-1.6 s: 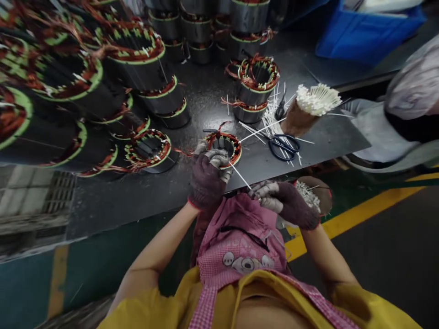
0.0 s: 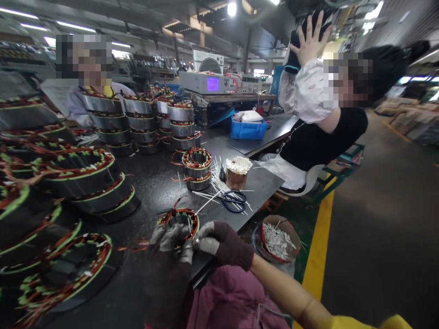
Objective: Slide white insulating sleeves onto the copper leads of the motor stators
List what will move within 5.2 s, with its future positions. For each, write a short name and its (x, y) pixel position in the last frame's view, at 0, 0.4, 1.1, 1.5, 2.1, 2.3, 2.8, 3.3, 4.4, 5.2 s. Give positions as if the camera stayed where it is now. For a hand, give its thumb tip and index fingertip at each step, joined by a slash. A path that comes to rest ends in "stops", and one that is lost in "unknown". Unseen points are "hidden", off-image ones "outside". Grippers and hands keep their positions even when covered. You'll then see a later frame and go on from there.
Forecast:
white insulating sleeve: (195, 240) (198, 242) (199, 246) (198, 241) (197, 230) (196, 224) (214, 208) (177, 221) (179, 209) (172, 210)
white insulating sleeve: hidden hidden hidden hidden hidden hidden hidden hidden (210, 232) (204, 240)
left hand: (184, 240)/(184, 230) (192, 240)/(194, 239) (193, 240)/(194, 240) (193, 242)/(195, 240) (188, 241)/(190, 238) (190, 239)/(191, 239) (184, 231)/(180, 225) (182, 244)/(184, 230) (198, 239)/(189, 230) (196, 243)/(189, 229)
right hand: (193, 250)/(194, 246) (199, 248)/(202, 247) (197, 248)/(201, 252) (194, 244)/(197, 244) (191, 240)/(190, 239) (191, 231)/(193, 240) (207, 221)/(207, 228) (196, 223)/(195, 222) (229, 262)/(224, 267) (221, 258)/(220, 261)

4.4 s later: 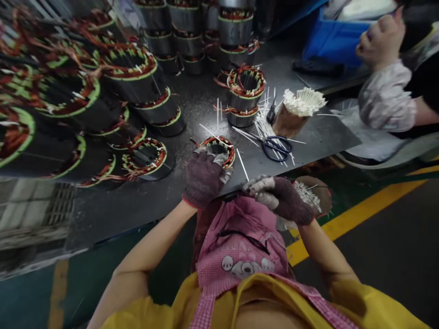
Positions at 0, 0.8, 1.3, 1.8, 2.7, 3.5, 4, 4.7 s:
white insulating sleeve: (243, 165) (236, 170) (238, 173) (235, 168) (236, 179) (249, 192) (252, 189) (235, 189)
left hand: (229, 168)/(222, 158) (227, 171)/(223, 157) (220, 164)/(222, 158) unknown
right hand: (255, 196)/(249, 197) (249, 190)/(246, 192) (251, 198)/(245, 197) (257, 196)/(252, 194) (265, 190)/(256, 193) (226, 178)/(231, 189) (236, 178)/(240, 185) (224, 178)/(229, 186)

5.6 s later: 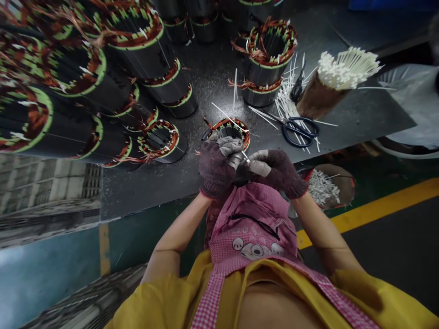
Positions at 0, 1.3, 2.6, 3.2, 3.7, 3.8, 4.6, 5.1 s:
dark-handled scissors: (296, 130) (296, 130) (292, 126) (290, 145) (290, 127) (290, 128) (278, 128) (280, 129)
white insulating sleeve: (228, 117) (225, 116) (229, 118) (236, 88) (238, 87) (241, 92) hidden hidden
white insulating sleeve: (246, 157) hidden (241, 139) (246, 118) (248, 93) (255, 104) (238, 87) hidden
left hand: (239, 150)/(240, 150) (233, 148)/(237, 144) (234, 153)/(235, 144) (243, 152)/(240, 148) (237, 154)/(237, 149) (235, 155)/(236, 149) (225, 154)/(228, 151) (224, 153)/(226, 150)
right hand: (246, 166)/(246, 168) (238, 145)/(242, 154) (293, 131)/(303, 128) (288, 157)/(296, 144) (294, 132)/(298, 128) (289, 135)/(297, 130) (278, 134)/(282, 130) (285, 132)/(291, 129)

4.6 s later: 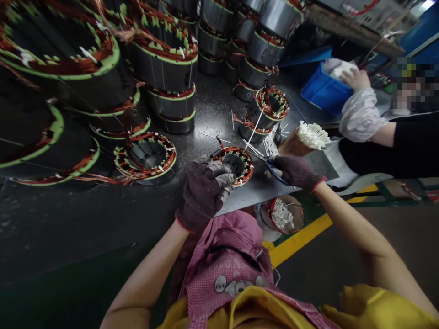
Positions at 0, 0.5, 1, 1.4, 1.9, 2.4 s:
motor stator with copper windings: (232, 167) (232, 167) (231, 169) (225, 168) (165, 150) (134, 146)
left hand: (231, 184)/(234, 182) (231, 184)/(233, 181) (231, 188)/(232, 183) (171, 206)/(174, 201) (165, 207)/(169, 204) (184, 204)/(186, 196)
right hand: (269, 169)/(268, 166) (274, 169)/(275, 167) (244, 167)/(241, 159) (216, 190)/(222, 184) (159, 183)/(171, 174) (200, 161)/(195, 138)

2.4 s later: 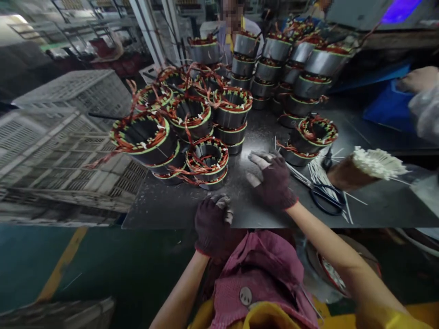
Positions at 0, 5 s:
left hand: (229, 207)/(232, 201) (313, 91)/(303, 79)
right hand: (246, 174)/(245, 156) (289, 160)/(284, 152)

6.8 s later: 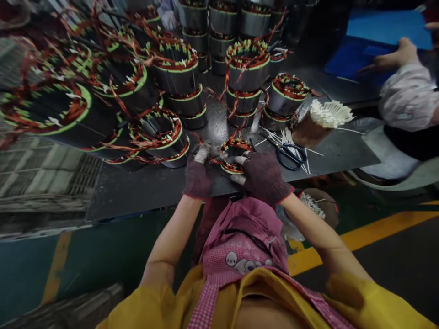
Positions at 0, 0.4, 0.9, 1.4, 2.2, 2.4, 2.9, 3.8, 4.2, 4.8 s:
motor stator with copper windings: (235, 156) (235, 157) (242, 158) (244, 156) stops
white insulating sleeve: hidden hidden hidden hidden hidden (314, 139) (262, 184) (263, 188) (265, 182) (262, 173)
left hand: (202, 144)/(213, 154) (213, 160)/(206, 149) (245, 172)/(251, 150) (248, 171)/(250, 162) (250, 166)/(251, 164) (250, 168)/(250, 165) (247, 171)/(247, 154) (251, 172)/(248, 153) (251, 172)/(249, 153) (251, 165)/(250, 157)
right hand: (232, 176)/(234, 163) (229, 177)/(234, 164) (237, 168)/(251, 164) (266, 164)/(266, 158) unknown

